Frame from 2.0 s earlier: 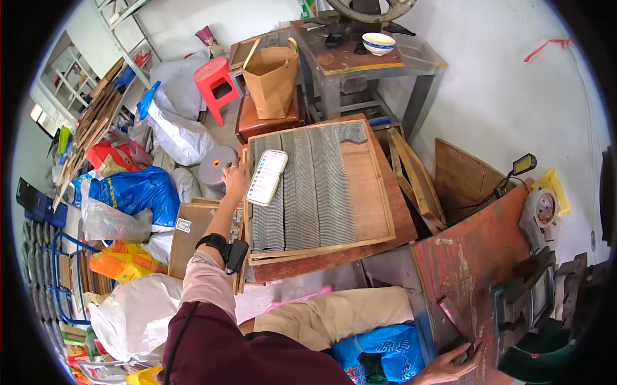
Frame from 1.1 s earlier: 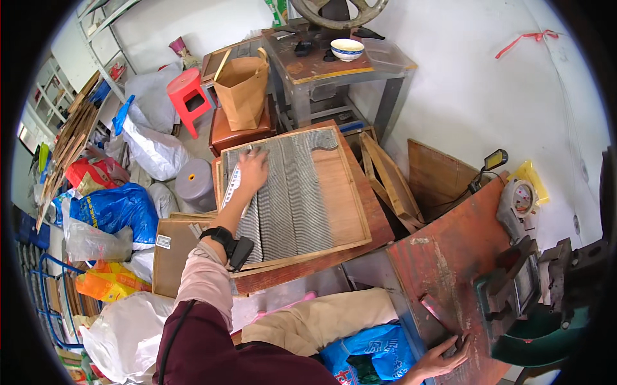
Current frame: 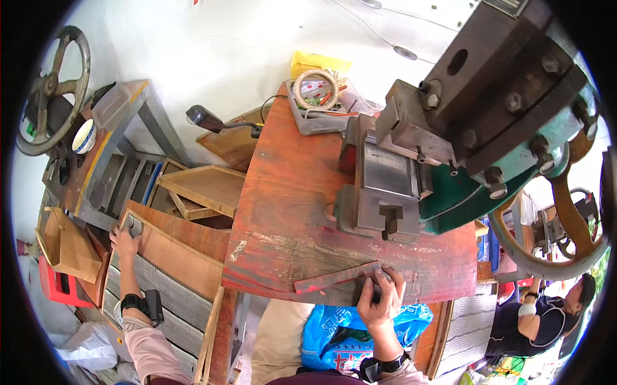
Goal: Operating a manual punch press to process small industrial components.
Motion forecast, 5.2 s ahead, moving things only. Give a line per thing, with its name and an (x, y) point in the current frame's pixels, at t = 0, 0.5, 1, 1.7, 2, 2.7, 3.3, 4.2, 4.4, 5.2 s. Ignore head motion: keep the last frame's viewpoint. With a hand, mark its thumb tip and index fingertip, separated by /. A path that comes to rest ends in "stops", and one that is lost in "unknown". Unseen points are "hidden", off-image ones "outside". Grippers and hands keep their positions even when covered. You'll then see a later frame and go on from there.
red flat metal bar: (335, 277) (335, 277) (321, 250) (345, 233) stops
stack of small metal strips: (133, 226) (139, 229) (167, 269) (365, 281) (374, 271) (375, 159) (409, 131) stops
left hand: (138, 238)/(127, 230) (147, 240)/(137, 227) (172, 278)/(165, 258) (343, 288)/(351, 259) (342, 278)/(346, 236) (357, 177)/(314, 138) (137, 332)/(127, 327) (122, 332)/(114, 319) (125, 335)/(118, 323) (148, 355)/(142, 343)
right hand: (370, 278)/(374, 271) (365, 273)/(373, 264) (331, 257)/(334, 237) (364, 289)/(372, 259) (372, 280)/(389, 245) (406, 147)/(429, 134) (425, 143)/(443, 132) stops

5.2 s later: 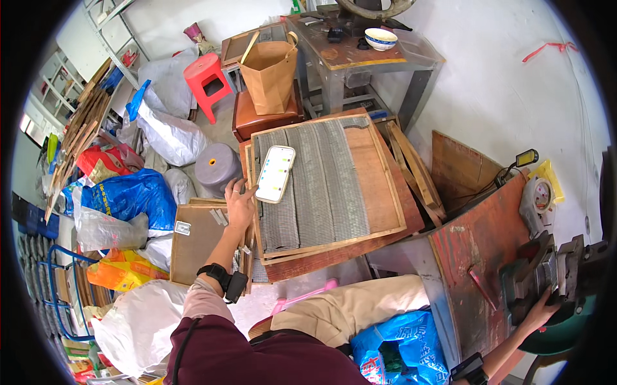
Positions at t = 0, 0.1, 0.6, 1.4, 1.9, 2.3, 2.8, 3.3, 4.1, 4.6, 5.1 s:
left hand: (247, 198)/(256, 188) (245, 200)/(256, 189) (249, 206)/(257, 196) (249, 207)/(258, 197) (253, 206)/(263, 197) (260, 202)/(271, 198) (263, 202)/(273, 197) (261, 204)/(272, 198) (262, 205)/(273, 198) (255, 201)/(264, 194) (255, 191)/(263, 185)

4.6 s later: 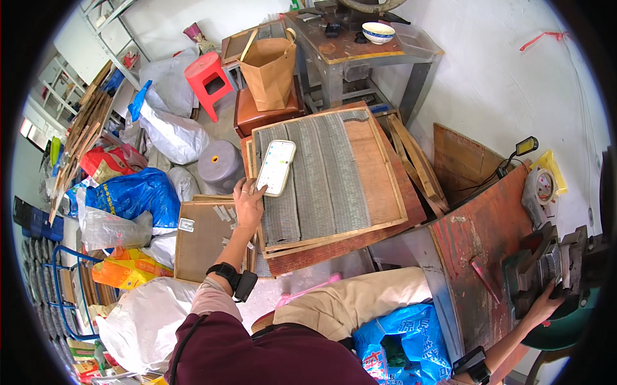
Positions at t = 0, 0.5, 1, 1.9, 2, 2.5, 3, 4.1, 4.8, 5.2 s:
left hand: (257, 195)/(266, 188) (256, 185)/(264, 179) (251, 191)/(258, 183) (250, 182)/(257, 176) (252, 184)/(260, 178) (255, 186)/(263, 180) (253, 194)/(261, 189) (254, 182)/(263, 177) (255, 182)/(265, 175) (258, 182)/(267, 178)

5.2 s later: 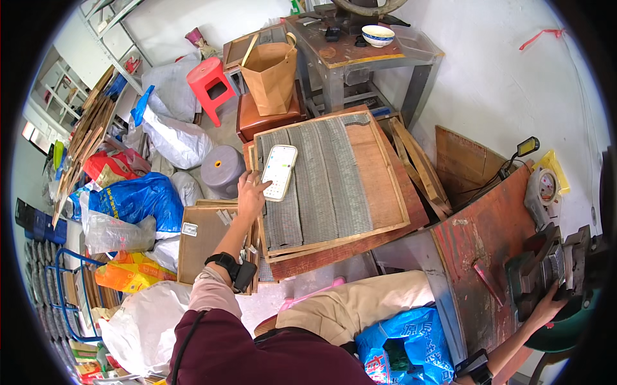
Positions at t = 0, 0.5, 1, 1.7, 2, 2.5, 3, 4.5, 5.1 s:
left hand: (261, 187)/(270, 183) (261, 196)/(270, 193) (258, 199)/(268, 192) (257, 187)/(264, 183) (254, 186)/(261, 182) (258, 184)/(265, 180) (251, 188)/(258, 185) (265, 189)/(275, 188) (275, 177)/(284, 176)

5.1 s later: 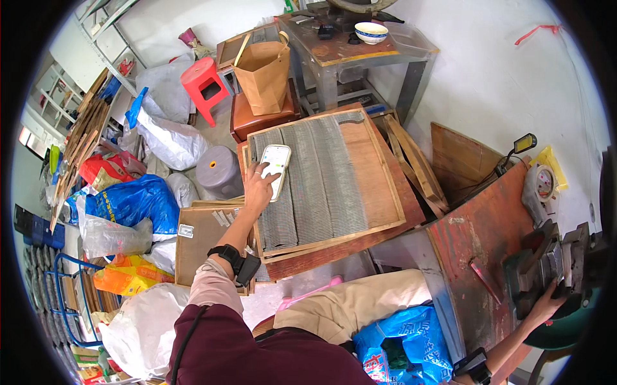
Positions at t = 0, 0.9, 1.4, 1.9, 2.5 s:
red flat metal bar: (485, 282) (485, 282) (487, 285) (539, 261) (541, 255)
left hand: (269, 177)/(278, 175) (347, 171)/(354, 157) (471, 278)/(488, 260) (523, 246)/(531, 235) (535, 248)/(540, 221)
right hand: (557, 280)/(566, 287) (551, 279)/(562, 288) (547, 282)/(563, 282) (547, 276)/(565, 274) (541, 290)/(559, 285)

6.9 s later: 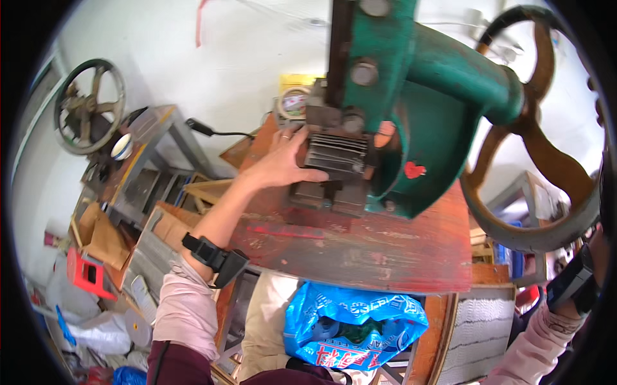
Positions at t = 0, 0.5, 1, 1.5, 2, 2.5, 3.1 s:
stack of small metal strips: (336, 154) (337, 141) (295, 172) (294, 305) (335, 332) hidden hidden
left hand: (318, 176)/(304, 133) (335, 152)/(320, 130) (301, 187)/(278, 175) (293, 314)/(282, 307) (334, 342)/(326, 328) (197, 268)/(190, 262) (164, 227)/(162, 221)

